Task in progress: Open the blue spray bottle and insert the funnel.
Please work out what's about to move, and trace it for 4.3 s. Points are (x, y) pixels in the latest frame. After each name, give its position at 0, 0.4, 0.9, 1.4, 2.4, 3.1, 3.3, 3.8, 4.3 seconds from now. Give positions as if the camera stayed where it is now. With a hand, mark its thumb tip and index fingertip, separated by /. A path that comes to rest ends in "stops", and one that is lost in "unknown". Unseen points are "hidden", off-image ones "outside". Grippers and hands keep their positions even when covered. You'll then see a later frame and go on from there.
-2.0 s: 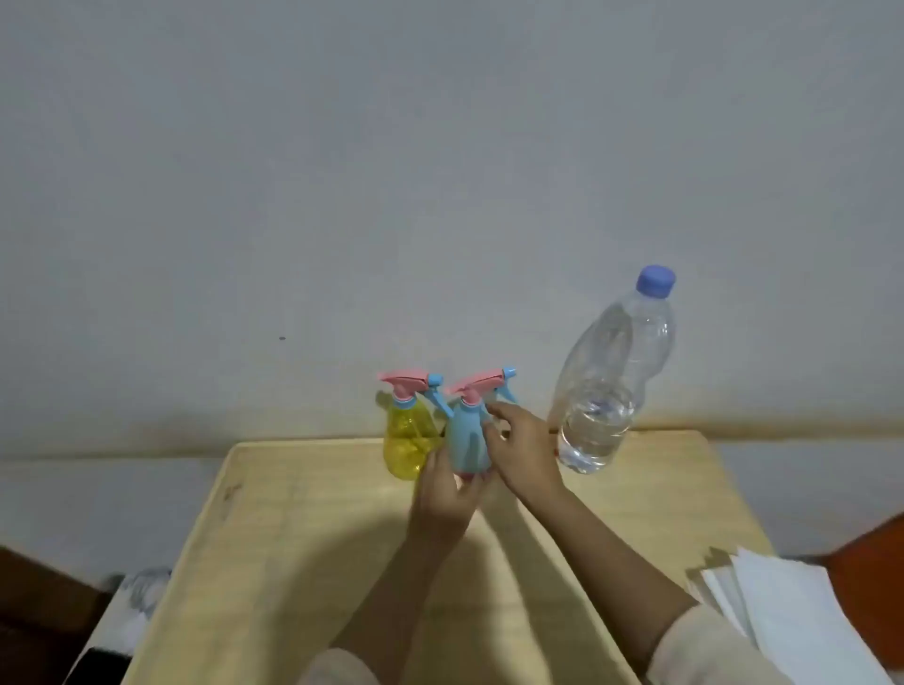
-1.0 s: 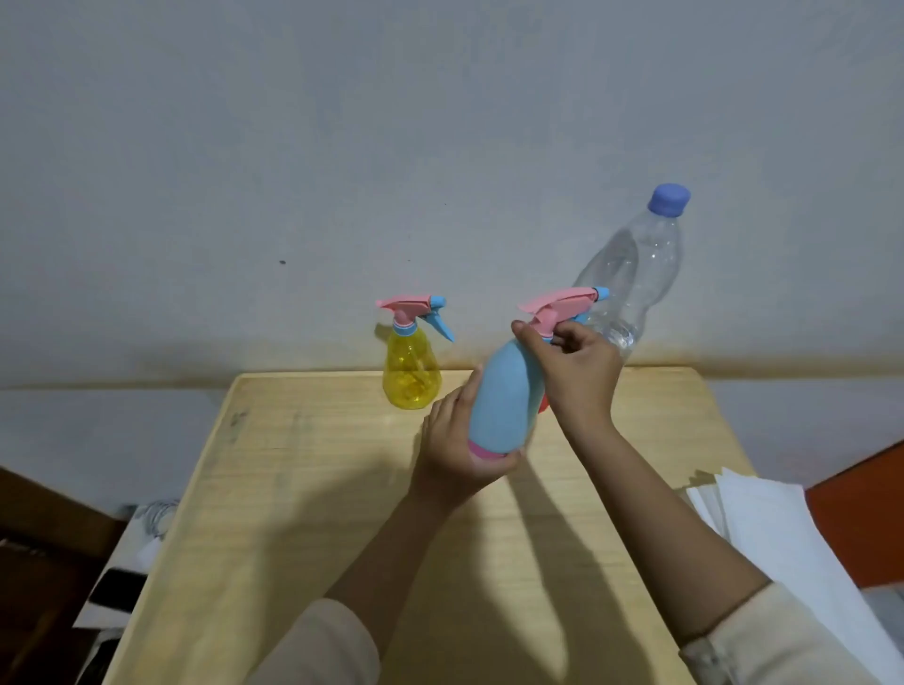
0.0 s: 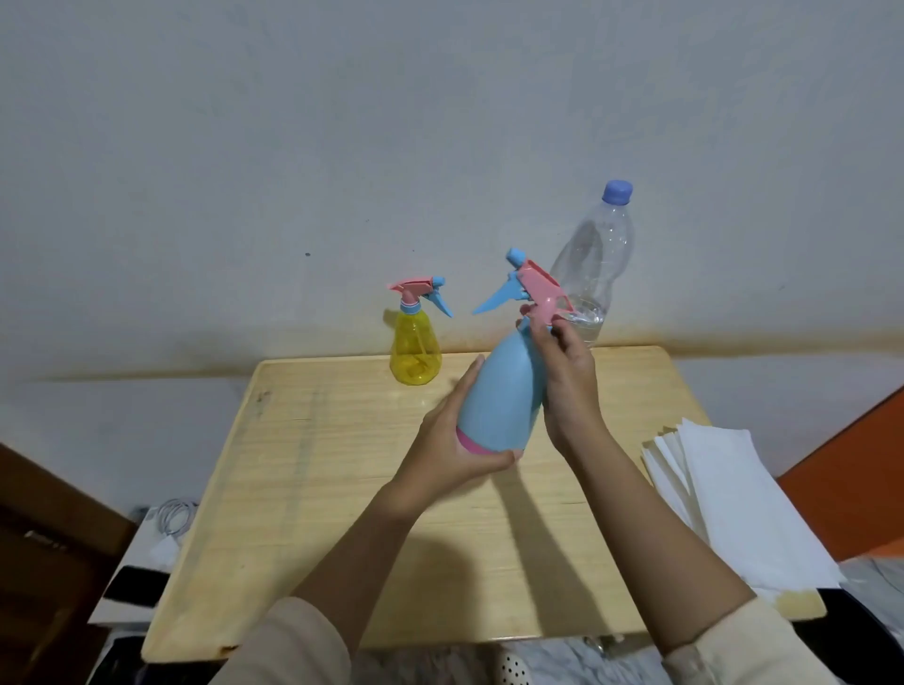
blue spray bottle body: (501, 397) (472, 378) (456, 368) (448, 389) (426, 399) (417, 400) stops
pink and blue spray nozzle: (535, 285) (511, 270) (524, 269) (540, 232) (475, 424) (464, 423) stops
red funnel: (513, 359) (513, 359) (513, 359) (513, 359) (513, 359) (499, 357) (497, 357) (495, 353) (488, 349)
left hand: (522, 455)/(483, 353) (498, 435)/(455, 337) (481, 421)/(438, 326) (461, 443)/(435, 354) (451, 430)/(406, 381) (442, 423)/(402, 379) (442, 423)/(402, 378) (442, 423)/(403, 377) (439, 411)/(412, 385)
right hand: (528, 321)/(522, 319) (497, 304)/(503, 303) (473, 295)/(490, 300) (511, 265)/(508, 259) (482, 441)/(481, 445) (485, 377)/(529, 358) (479, 371)/(527, 353) (477, 374)/(510, 349) (465, 374)/(497, 339)

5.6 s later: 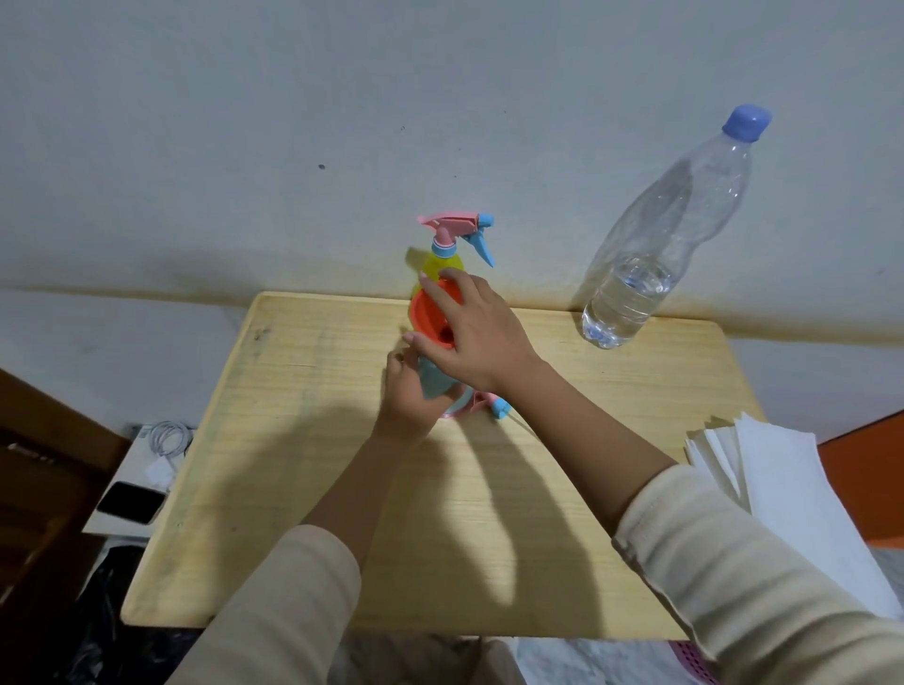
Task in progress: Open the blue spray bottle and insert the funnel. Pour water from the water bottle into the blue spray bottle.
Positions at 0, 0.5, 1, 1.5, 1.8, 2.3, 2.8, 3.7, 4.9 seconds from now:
clear plastic water bottle: (670, 237) (670, 237) (676, 234) (698, 276) (710, 346) (704, 390) stops
blue bottle cap: (746, 123) (746, 123) (751, 122) (782, 168) (821, 238) (864, 266) (851, 273) (875, 273) (893, 216)
left hand: (470, 383)/(431, 333) (496, 430)/(471, 399) (725, 218)/(671, 165) (756, 270)/(696, 205) (778, 343)/(709, 261) (855, 258)/(835, 198) (892, 286)/(820, 249) (864, 286)/(875, 260) outside/(860, 197)
right hand: (407, 328)/(425, 272) (527, 320)/(543, 274) (636, 266)/(683, 242) (658, 316)/(695, 293) (667, 387)/(707, 372) (695, 362)/(789, 286) (691, 366)/(770, 298) (696, 368)/(775, 302) (688, 368)/(773, 303)

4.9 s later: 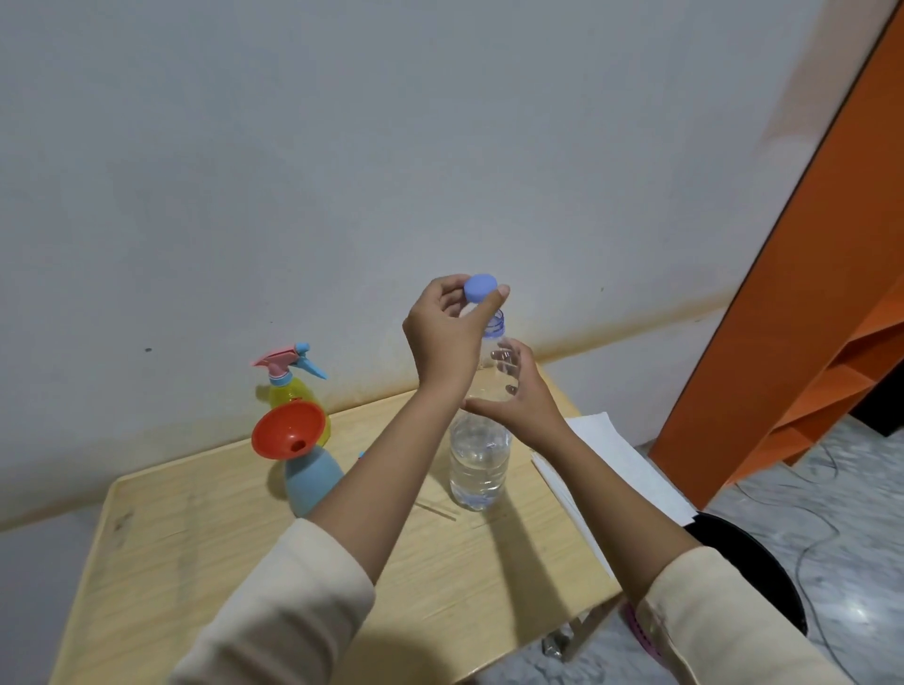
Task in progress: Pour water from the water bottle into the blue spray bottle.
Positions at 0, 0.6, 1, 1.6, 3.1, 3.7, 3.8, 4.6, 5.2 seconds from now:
clear plastic water bottle: (483, 415) (476, 409) (481, 396) (446, 398) (437, 429) (457, 427) (457, 427) (462, 426) (467, 427)
blue bottle cap: (480, 288) (409, 543) stops
left hand: (504, 287)/(472, 280) (420, 553)/(407, 536) (436, 499)/(402, 483) (439, 369)/(369, 341) (342, 422)/(308, 424) (348, 423)/(324, 424) (347, 424)/(325, 423) (352, 420)/(333, 422) (357, 419)/(339, 418)
right hand: (457, 403)/(497, 341) (459, 404)/(500, 346) (463, 432)/(509, 359) (427, 446)/(438, 356) (424, 460)/(396, 378) (436, 456)/(404, 384) (435, 456)/(403, 384) (442, 454)/(413, 388) (443, 453)/(416, 388)

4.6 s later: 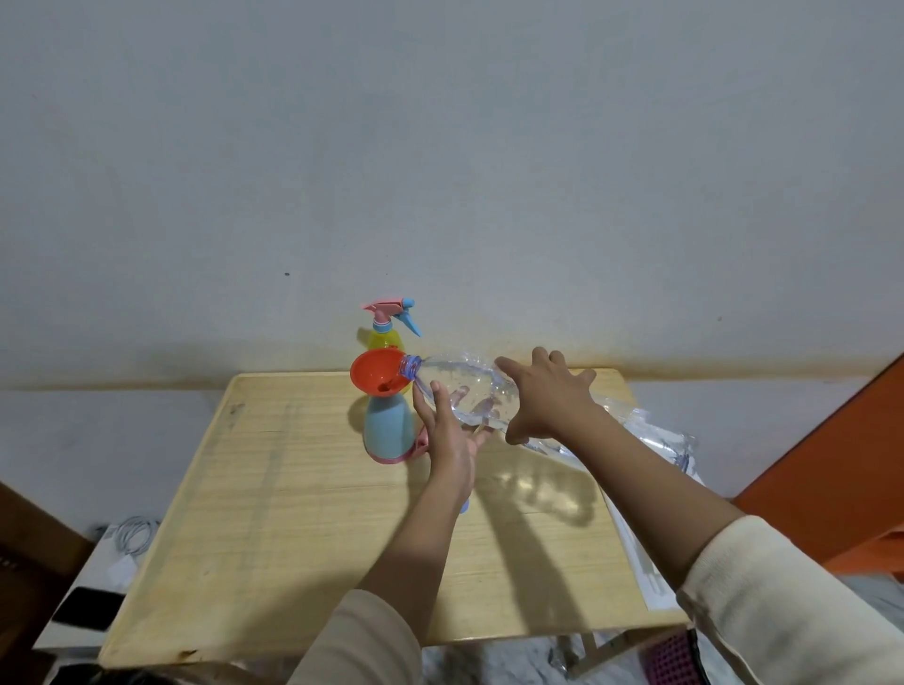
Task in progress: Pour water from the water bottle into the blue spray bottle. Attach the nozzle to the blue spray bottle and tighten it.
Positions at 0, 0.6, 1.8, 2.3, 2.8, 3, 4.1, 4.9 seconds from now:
red funnel: (380, 373) (380, 373) (380, 373) (380, 373) (380, 373) (380, 373) (380, 370) (484, 416)
clear plastic water bottle: (541, 411) (545, 413) (586, 363) (592, 372) (598, 373) (588, 373) (558, 365) (558, 365)
left hand: (440, 378)/(421, 375) (444, 378)/(427, 374) (596, 335)/(566, 284) (612, 350)/(587, 297) (619, 361)/(603, 301) (608, 360)/(595, 299) (393, 424)/(381, 394) (386, 417)/(381, 394)
right hand: (513, 432)/(500, 365) (515, 432)/(503, 366) (555, 392)/(580, 336) (553, 403)/(585, 348) (559, 409)/(587, 359) (554, 406)/(586, 361) (348, 394)/(418, 345) (457, 426)/(507, 401)

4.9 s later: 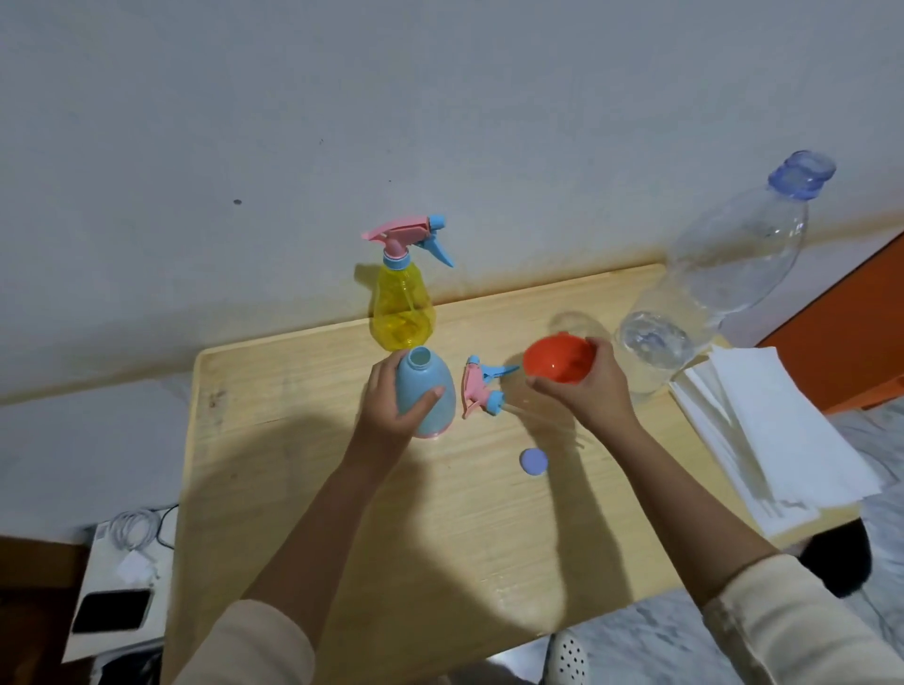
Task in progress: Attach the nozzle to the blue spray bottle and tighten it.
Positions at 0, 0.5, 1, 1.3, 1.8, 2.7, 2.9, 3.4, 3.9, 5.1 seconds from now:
blue spray bottle body: (425, 393) (423, 394) (416, 401) (418, 401) (418, 400) (422, 388) (424, 367) (404, 329) (421, 313) (434, 322)
pink and blue spray nozzle: (479, 387) (479, 387) (474, 383) (476, 295) (430, 206) (433, 284) (419, 236) (431, 161) (470, 126) (459, 152)
red funnel: (559, 360) (550, 376) (543, 393) stops
left hand: (439, 388)/(415, 353) (439, 391)/(410, 354) (434, 399)/(402, 361) (434, 398)/(407, 361) (431, 398)/(402, 361) (448, 410)/(414, 341) (441, 384)/(412, 310) (426, 340)/(380, 239) (451, 325)/(396, 213) (476, 370)/(417, 266)
right hand: (527, 379)/(578, 333) (517, 390)/(568, 337) (480, 401)/(480, 396) (472, 313)/(472, 311) (413, 252)/(403, 245) (429, 316)/(416, 307) (424, 271)/(405, 264) (399, 208)/(410, 207) (392, 156)/(423, 176) (425, 196)/(416, 207)

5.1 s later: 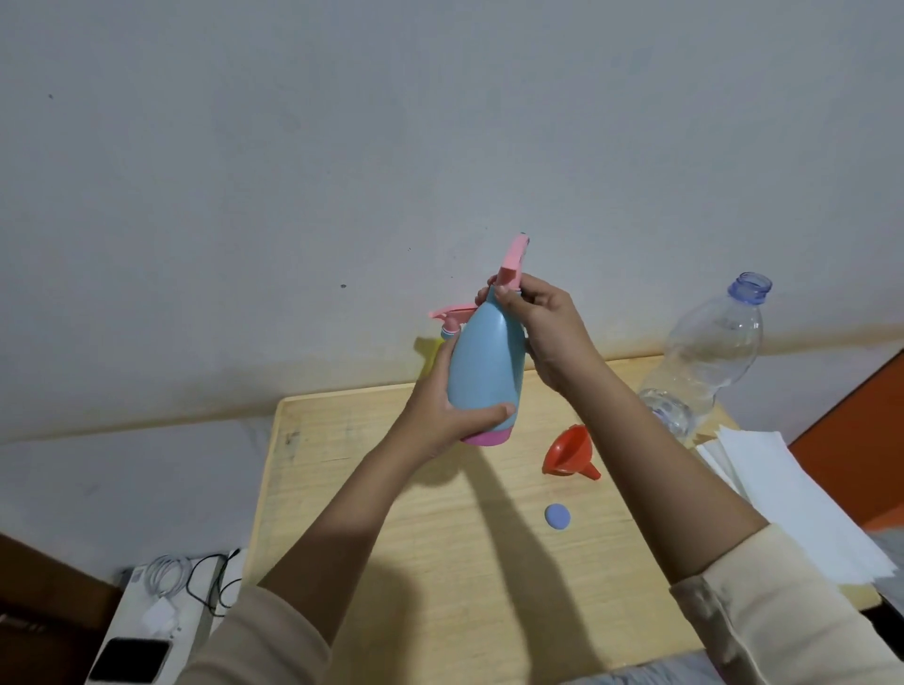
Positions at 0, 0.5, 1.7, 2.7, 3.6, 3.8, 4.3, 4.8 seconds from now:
blue spray bottle body: (486, 373) (494, 402) (476, 544) outside outside outside (457, 529) (469, 427)
pink and blue spray nozzle: (511, 264) (514, 289) (471, 402) (401, 533) (382, 544) (368, 542) (463, 417) (468, 373)
left hand: (515, 407)/(477, 334) (528, 434)/(474, 363) (522, 572)/(441, 500) (346, 640)/(320, 658) (299, 660)/(274, 661) (300, 652)/(278, 664) (464, 565)/(446, 503) (482, 451)/(465, 407)
right hand: (488, 289)/(482, 295) (489, 316)/(484, 319) (453, 423)/(442, 407) (392, 553)/(395, 561) (378, 574)/(361, 560) (361, 575)/(342, 552) (443, 434)/(449, 412) (458, 390)/(481, 355)

